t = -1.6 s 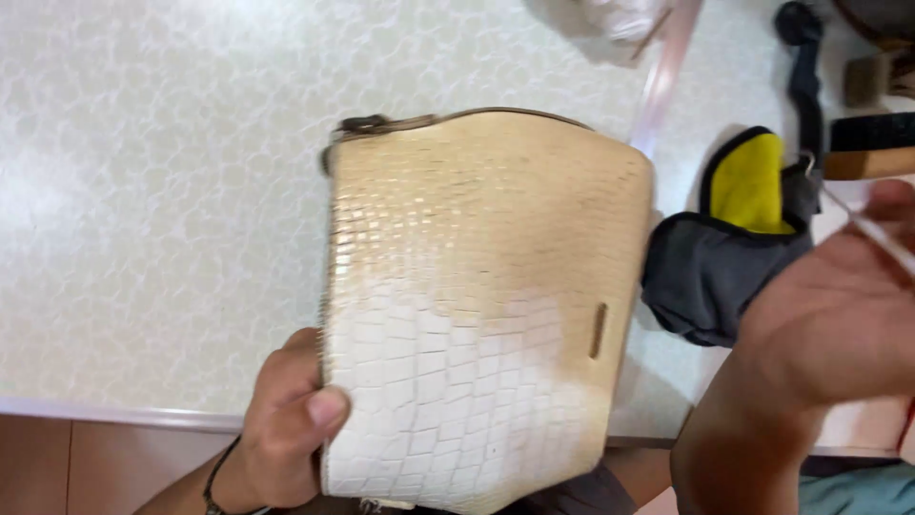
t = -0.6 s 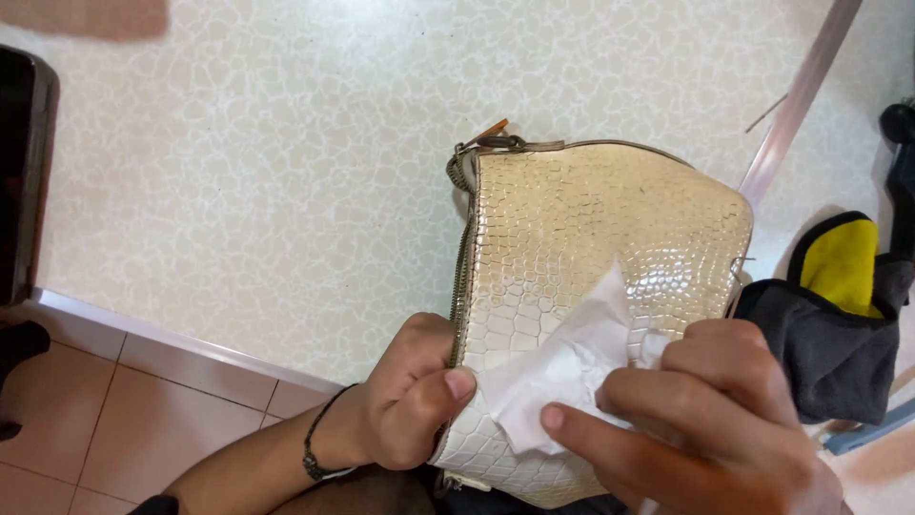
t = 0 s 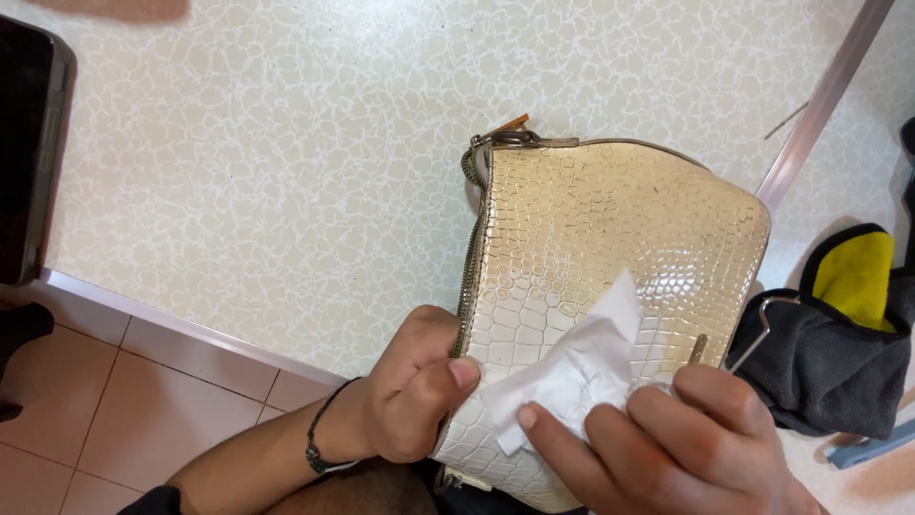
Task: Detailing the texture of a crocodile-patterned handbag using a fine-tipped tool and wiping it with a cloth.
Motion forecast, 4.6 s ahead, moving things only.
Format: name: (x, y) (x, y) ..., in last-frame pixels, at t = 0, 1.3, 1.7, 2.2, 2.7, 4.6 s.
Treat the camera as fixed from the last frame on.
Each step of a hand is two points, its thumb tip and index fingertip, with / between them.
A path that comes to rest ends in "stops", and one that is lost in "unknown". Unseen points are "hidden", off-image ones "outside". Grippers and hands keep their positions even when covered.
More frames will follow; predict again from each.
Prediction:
cream crocodile-patterned handbag: (600, 300) (612, 301) (617, 298) (621, 297) (621, 298) (627, 303)
crumpled white wipe: (575, 369) (794, 211) (794, 211) (794, 211) (794, 211) (559, 417)
white-handled metal hook pick: (735, 369) hidden (794, 471) (788, 449) (782, 453) (634, 510)
left hand: (474, 363)/(440, 391) (495, 372)/(458, 394) (506, 379)/(473, 401) (519, 388)/(490, 418) (519, 388)/(490, 419) (517, 389)/(483, 405)

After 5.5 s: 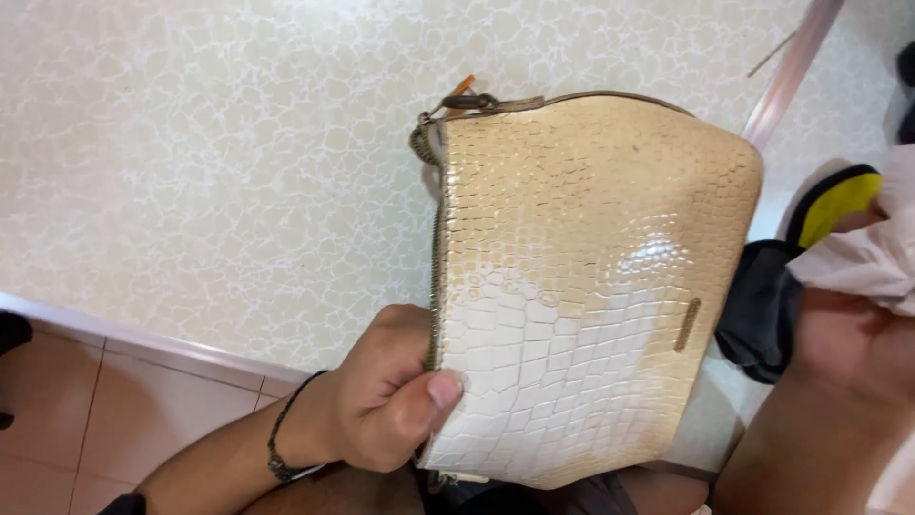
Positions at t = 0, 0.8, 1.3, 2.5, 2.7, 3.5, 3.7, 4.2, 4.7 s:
cream crocodile-patterned handbag: (583, 286) (562, 286) (580, 273) (586, 272) (584, 271) (589, 275) (590, 282) (582, 330) (592, 365)
crumpled white wipe: (869, 255) (762, 130) stops
white-handled metal hook pick: hidden hidden (693, 480) (715, 471) (699, 473) (743, 452) (734, 458) (717, 418) (902, 406)
left hand: (448, 375)/(411, 399) (441, 370)/(410, 390) (442, 381)/(417, 392) (471, 410)/(446, 410) (465, 392)/(427, 398) (478, 388)/(467, 404) (463, 368)/(436, 396) (461, 360)/(404, 391) (562, 310)/(448, 345)
right hand: outside (868, 239)/(900, 218) (729, 494)/(748, 472) (632, 478)/(649, 461) (624, 481)/(643, 452) (654, 454)/(693, 439) (657, 476)/(704, 446) (704, 424)/(774, 396) outside

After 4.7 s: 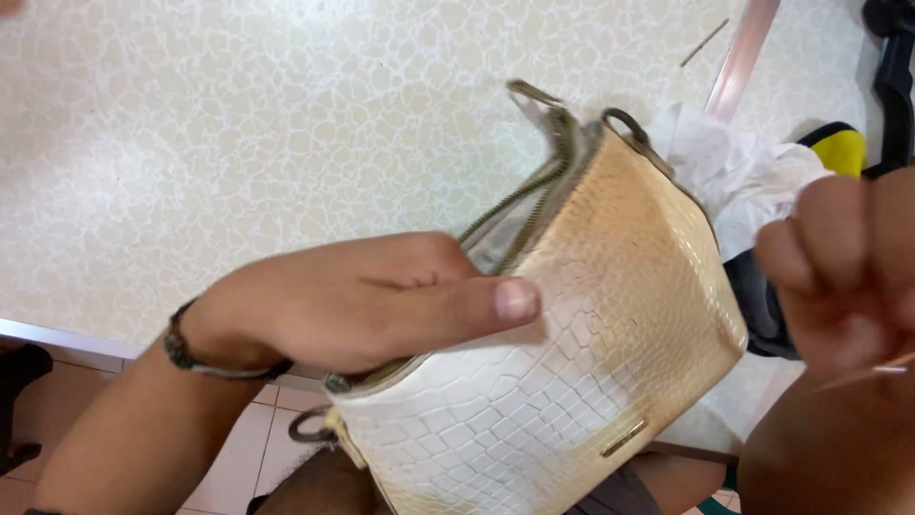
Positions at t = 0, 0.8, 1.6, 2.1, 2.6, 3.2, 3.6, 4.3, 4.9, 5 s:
cream crocodile-patterned handbag: (572, 351) (595, 329) (575, 335) (575, 335) (575, 335) (611, 332) (583, 317) (615, 329) (596, 332) (602, 336)
white-handled metal hook pick: (879, 372) outside (899, 376) (893, 361) (889, 358) (906, 441) (839, 336) (861, 338) (872, 305) (872, 319)
left hand: (526, 297)/(418, 339) (534, 279)/(481, 303) unknown
right hand: (906, 295)/outside (806, 378)/(835, 381) (782, 325)/(791, 354) (786, 311)/(787, 335) (775, 320)/(800, 342) (861, 444)/(858, 417) (686, 336)/(788, 330) (737, 343)/(823, 333) (775, 317)/(829, 334) (780, 330)/(833, 333)

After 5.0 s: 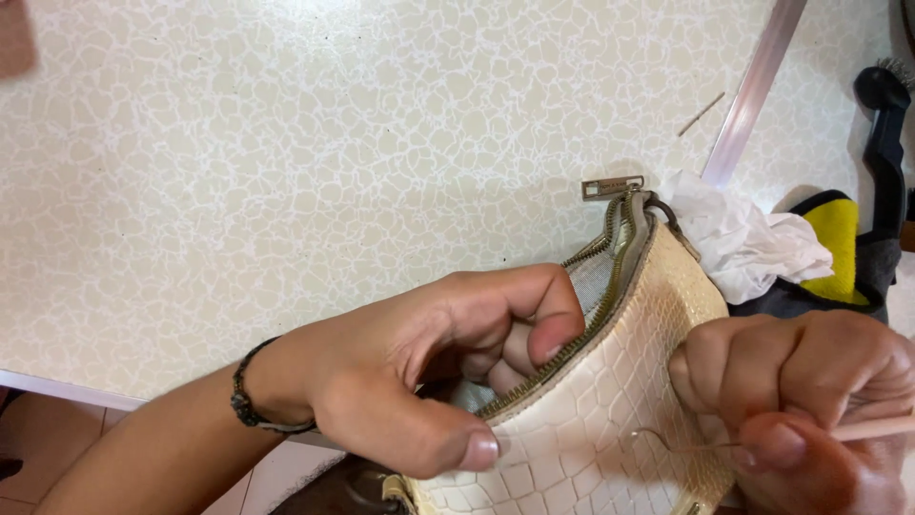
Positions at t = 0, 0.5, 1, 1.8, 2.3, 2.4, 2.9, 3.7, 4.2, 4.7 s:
cream crocodile-patterned handbag: (600, 422) (643, 456) (643, 439) stops
white-handled metal hook pick: (858, 431) outside (905, 489) (900, 473) (892, 472) (890, 471) (885, 467) (879, 462) stops
left hand: (504, 449)/(527, 370) outside/(574, 461) (561, 473)/(525, 397) (568, 471)/(528, 408) (569, 466)/(525, 405) stops
right hand: (771, 436)/(822, 435) (761, 513)/(871, 514) (736, 463)/(850, 486) (724, 445)/(831, 475) (727, 448)/(813, 472) (726, 448)/(812, 471) (725, 446)/(807, 472) stops

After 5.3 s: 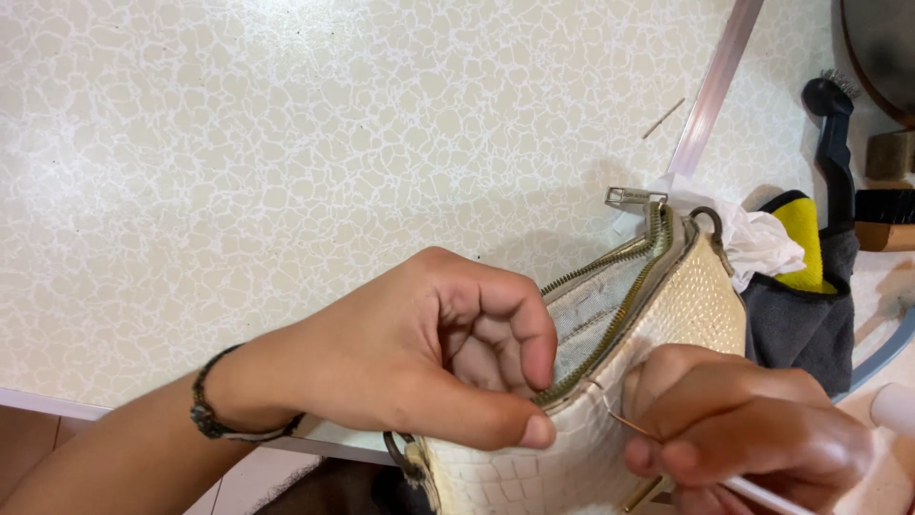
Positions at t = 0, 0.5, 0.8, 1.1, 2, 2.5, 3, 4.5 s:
cream crocodile-patterned handbag: (593, 415) (575, 400) (573, 396) (562, 382) stops
white-handled metal hook pick: (751, 491) (747, 447) (747, 454) (794, 462) (739, 420) (734, 424) stops
left hand: (548, 435)/(526, 397) (537, 392)/(435, 406) (541, 384)/(417, 396) (546, 346)/(432, 379) (549, 373)/(440, 388) stops
right hand: (679, 484)/(678, 468) (679, 464)/(680, 454) (686, 486)/(678, 479) (716, 479)/(730, 469) (635, 442)/(671, 434) (632, 442)/(664, 436) stops

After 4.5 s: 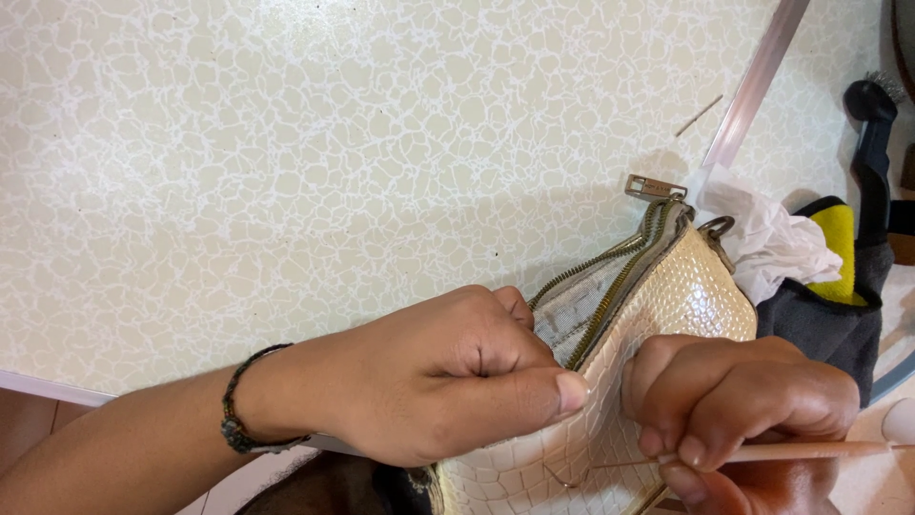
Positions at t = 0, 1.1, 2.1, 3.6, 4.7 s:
white-handled metal hook pick: (776, 452) (767, 456) (767, 457) (783, 403) (776, 404)
right hand: (662, 466)/(694, 459) (662, 469)/(688, 452) (658, 469)/(686, 455) (680, 443)/(699, 431) (676, 436)/(735, 421)

